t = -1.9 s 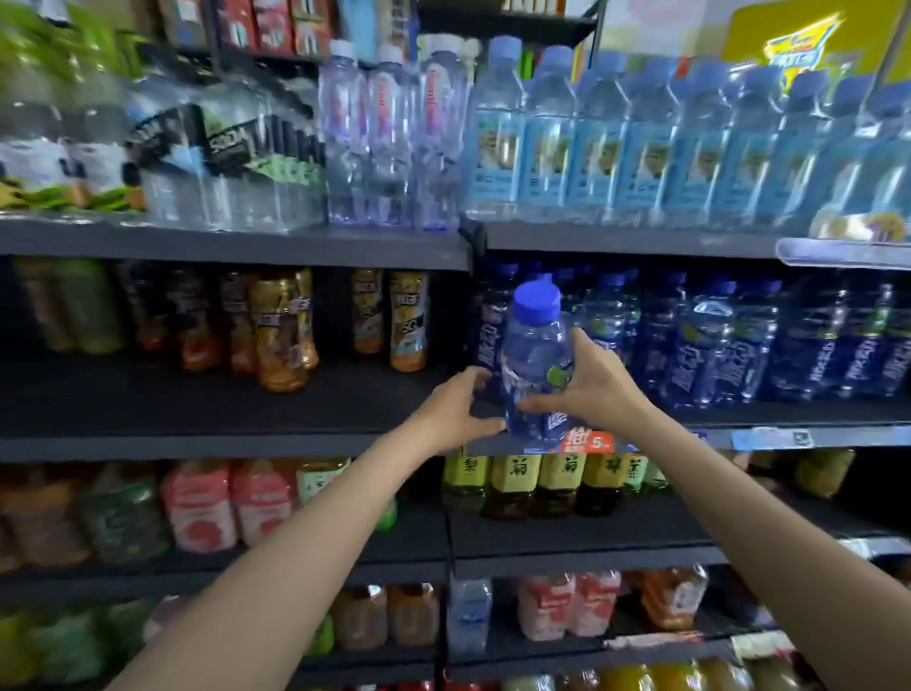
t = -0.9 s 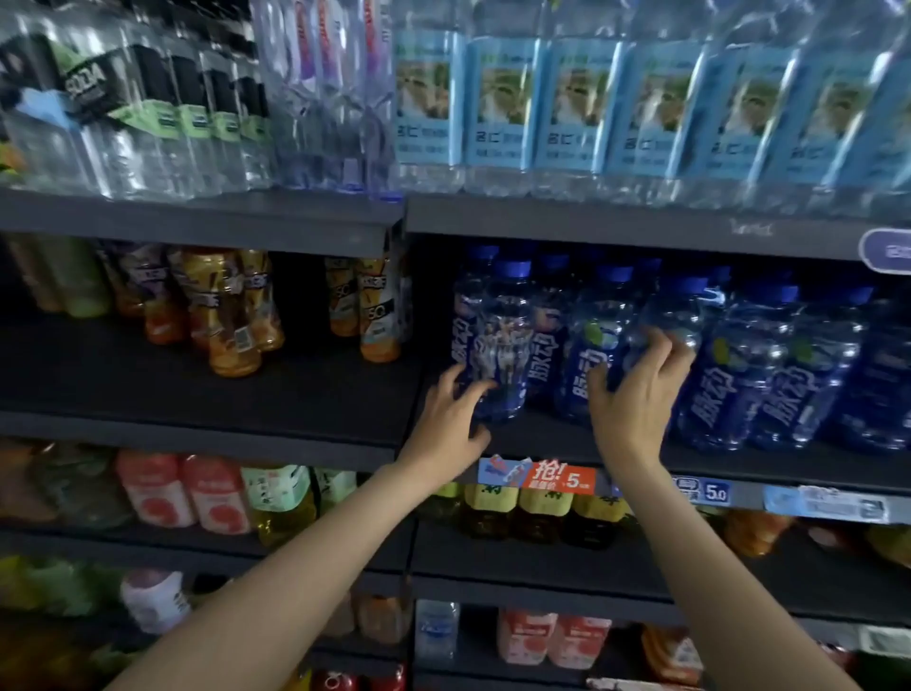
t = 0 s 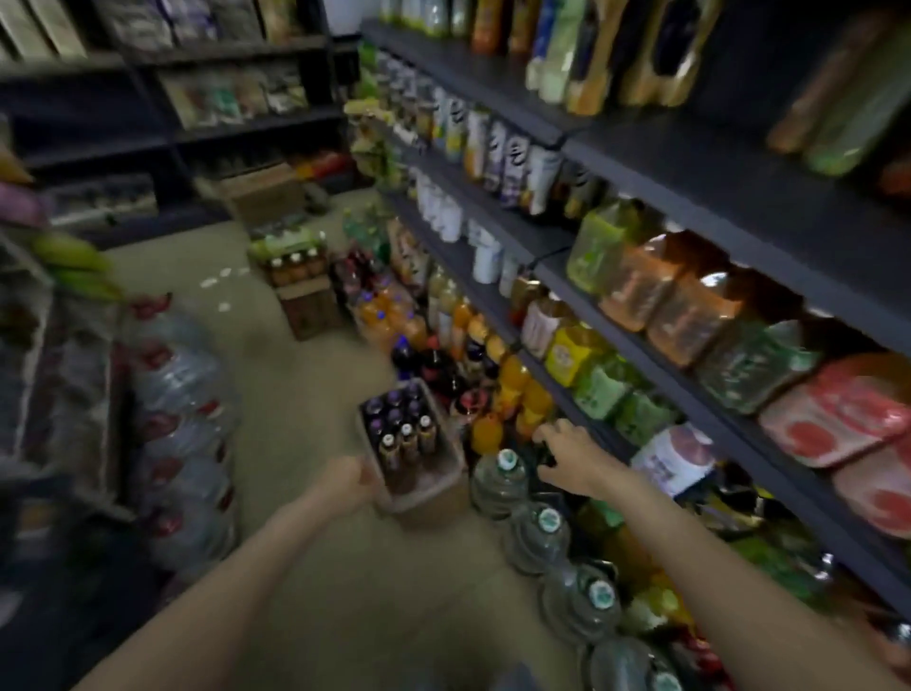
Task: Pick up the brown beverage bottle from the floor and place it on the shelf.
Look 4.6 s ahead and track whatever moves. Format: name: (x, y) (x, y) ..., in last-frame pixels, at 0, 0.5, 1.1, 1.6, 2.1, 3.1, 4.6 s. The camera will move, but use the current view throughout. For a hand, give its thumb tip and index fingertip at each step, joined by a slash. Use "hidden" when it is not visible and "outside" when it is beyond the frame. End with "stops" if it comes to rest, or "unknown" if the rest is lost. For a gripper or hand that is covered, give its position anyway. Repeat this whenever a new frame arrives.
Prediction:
yellow-label iced tea bottle with white cap: (390, 453) (390, 453) (390, 453) (375, 433) (350, 421) (401, 248) outside
yellow-label iced tea bottle with white cap: (410, 443) (410, 443) (410, 443) (410, 443) (408, 440) (434, 246) outside
left hand: (376, 478)/(376, 477) (300, 397)/(298, 396) (339, 420)/(341, 413) (359, 444)/(359, 424) (358, 420)/(355, 413) (404, 251)/(406, 242) outside
right hand: (535, 464)/(535, 439) (425, 408)/(431, 406) (390, 433)/(386, 420) (367, 421)/(371, 417) (400, 418)/(404, 416) (422, 226)/(436, 221) outside

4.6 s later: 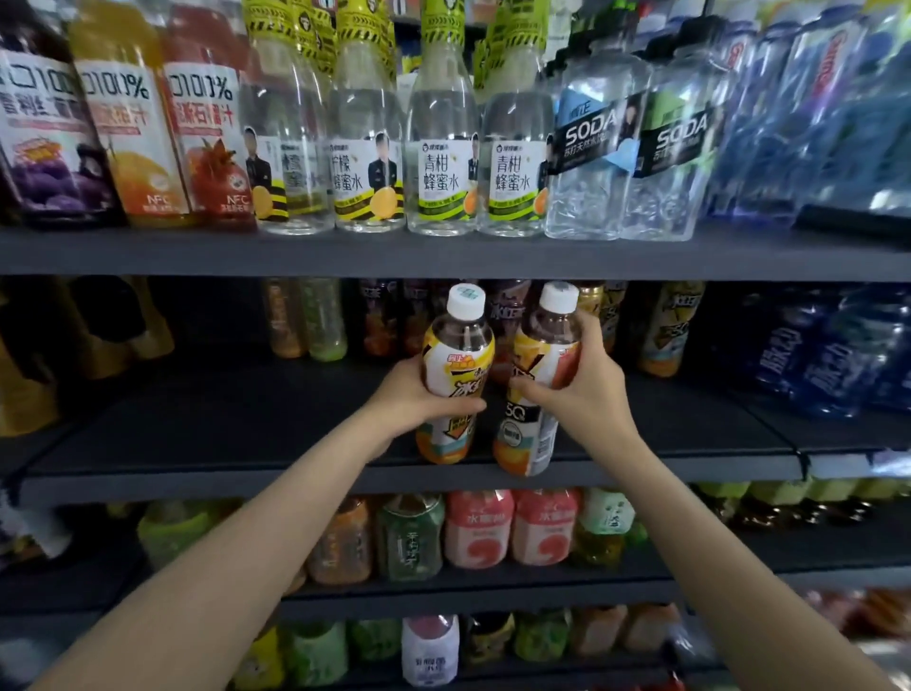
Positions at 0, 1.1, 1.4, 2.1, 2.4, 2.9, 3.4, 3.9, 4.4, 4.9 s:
yellow-label iced tea bottle with white cap: (455, 376) (642, 370) (621, 367) (623, 363) (672, 355) (663, 337) hidden hidden hidden hidden
yellow-label iced tea bottle with white cap: (539, 379) (680, 350) (660, 338) (658, 336) (635, 330) stops
left hand: (486, 402)/(470, 366) (718, 374)/(671, 352) (690, 385)/(635, 348) (690, 392)/(631, 358) (733, 376)/(672, 352) (674, 398)/(653, 363) (388, 671)/(369, 637) unknown
right hand: (511, 381)/(554, 313) (684, 359)/(704, 336) (665, 356)/(684, 351) (694, 377)/(683, 355) (702, 399)/(713, 376) (686, 372)/(707, 355) (464, 529)/(448, 497) outside outside outside

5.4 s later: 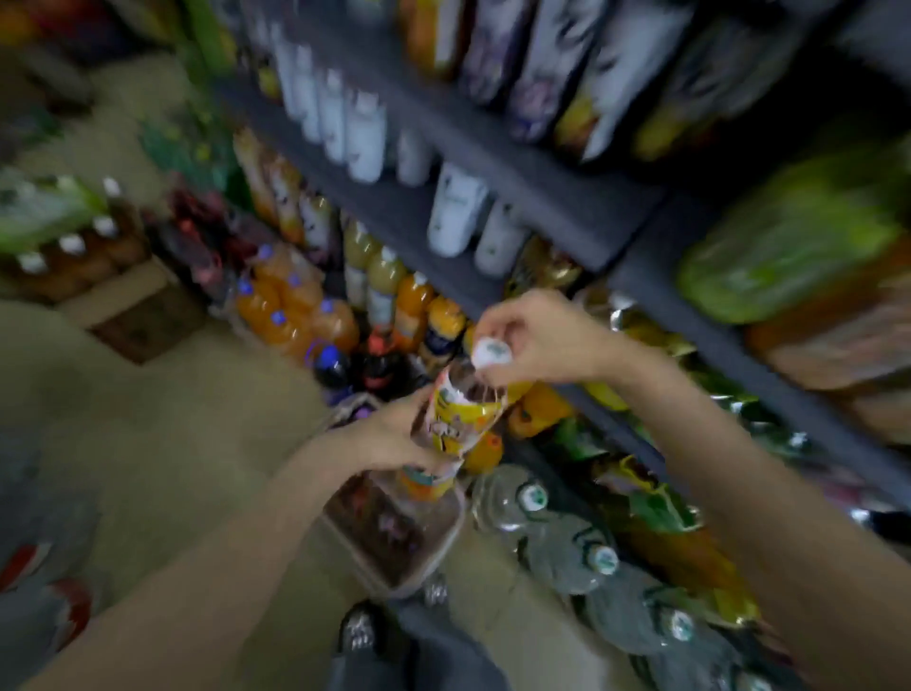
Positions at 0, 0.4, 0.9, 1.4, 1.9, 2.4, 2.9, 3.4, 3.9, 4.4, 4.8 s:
yellow-label iced tea bottle with white cap: (453, 420) outside hidden hidden hidden hidden hidden hidden hidden hidden hidden
brown iced tea bottle with purple cap: (382, 520) (382, 520) (382, 520) (382, 520) (382, 520) (382, 520) (382, 520) (370, 510) (374, 514) (323, 502) (286, 534)
left hand: (445, 475)/(462, 404) outside unknown

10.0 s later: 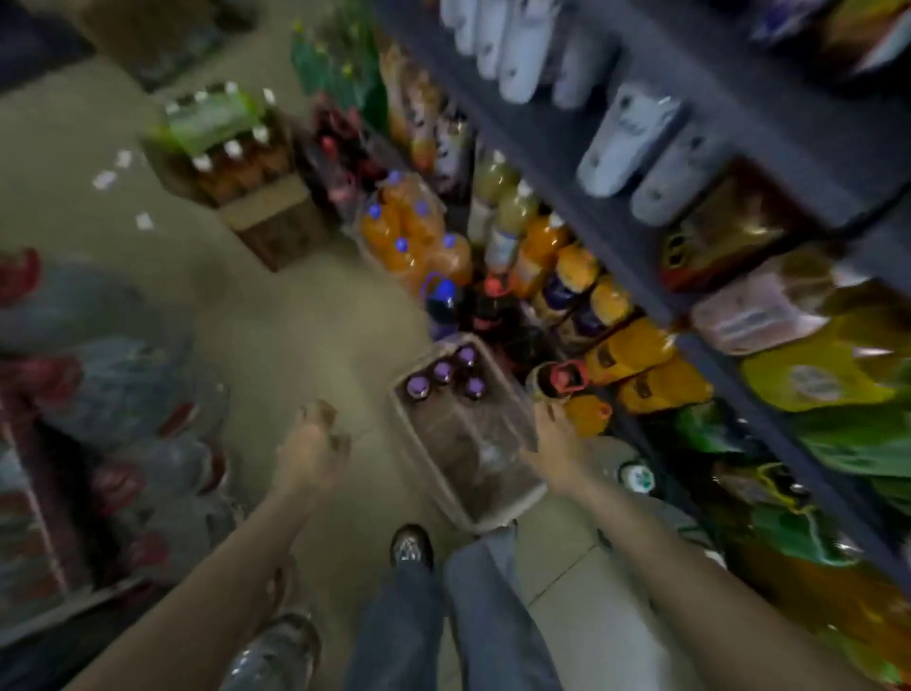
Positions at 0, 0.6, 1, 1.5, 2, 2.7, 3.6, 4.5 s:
brown iced tea bottle with purple cap: (474, 390) (466, 391) (431, 403) (361, 432) (377, 418) hidden hidden hidden
brown iced tea bottle with purple cap: (419, 389) (419, 389) (419, 389) (409, 388) (456, 420) hidden hidden hidden
left hand: (336, 442)/(327, 424) (388, 431)/(385, 420) (448, 430)/(440, 385) (376, 424)/(365, 413) (401, 417)/(391, 401) unknown
right hand: (514, 439)/(529, 401) (469, 394)/(469, 380) (428, 396)/(431, 382) (409, 392)/(403, 382) (450, 398)/(458, 386) unknown

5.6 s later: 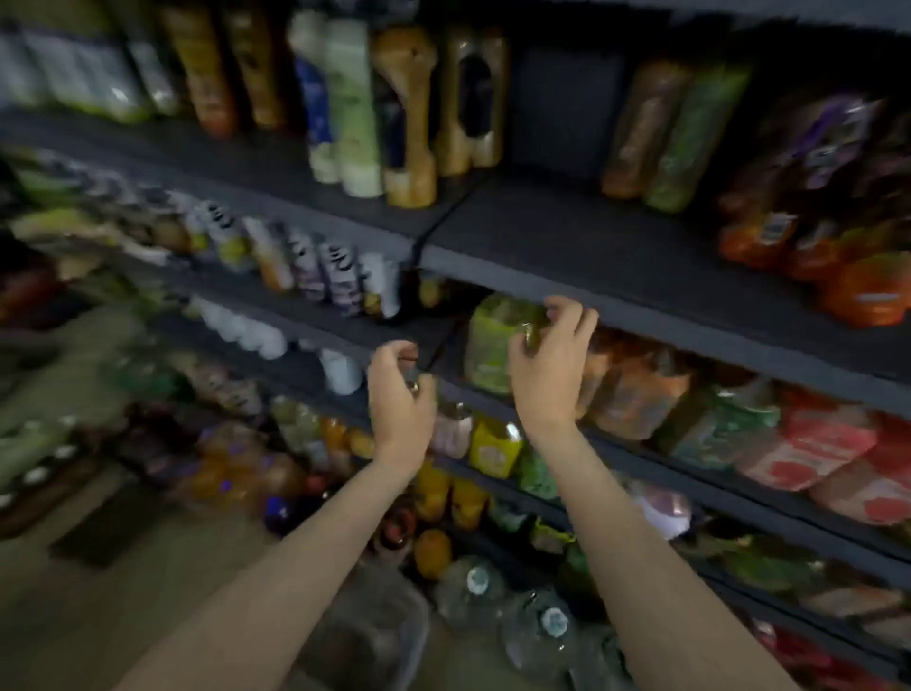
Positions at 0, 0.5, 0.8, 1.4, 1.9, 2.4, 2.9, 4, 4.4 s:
brown iced tea bottle with purple cap: (294, 584) (294, 584) (294, 584) (284, 608) (253, 631) (237, 604) (188, 341) (675, 202) (682, 207)
brown iced tea bottle with purple cap: (309, 559) (309, 559) (309, 559) (305, 563) (302, 566) (289, 578) (201, 324) (899, 219) (867, 211)
left hand: (422, 369)/(415, 348) (157, 613)/(151, 614) (225, 619)/(221, 617) (281, 628)/(264, 595) (259, 609)/(250, 613) (249, 583)/(240, 581) (177, 345)/(178, 322) (741, 218)/(715, 154) (754, 207)/(722, 151)
right hand: (521, 327)/(543, 305) (285, 599)/(296, 589) (292, 596)/(291, 579) (275, 600)/(268, 591) (309, 567)/(304, 546) (293, 562)/(300, 547) (227, 289)/(246, 272) outside (867, 122)/outside

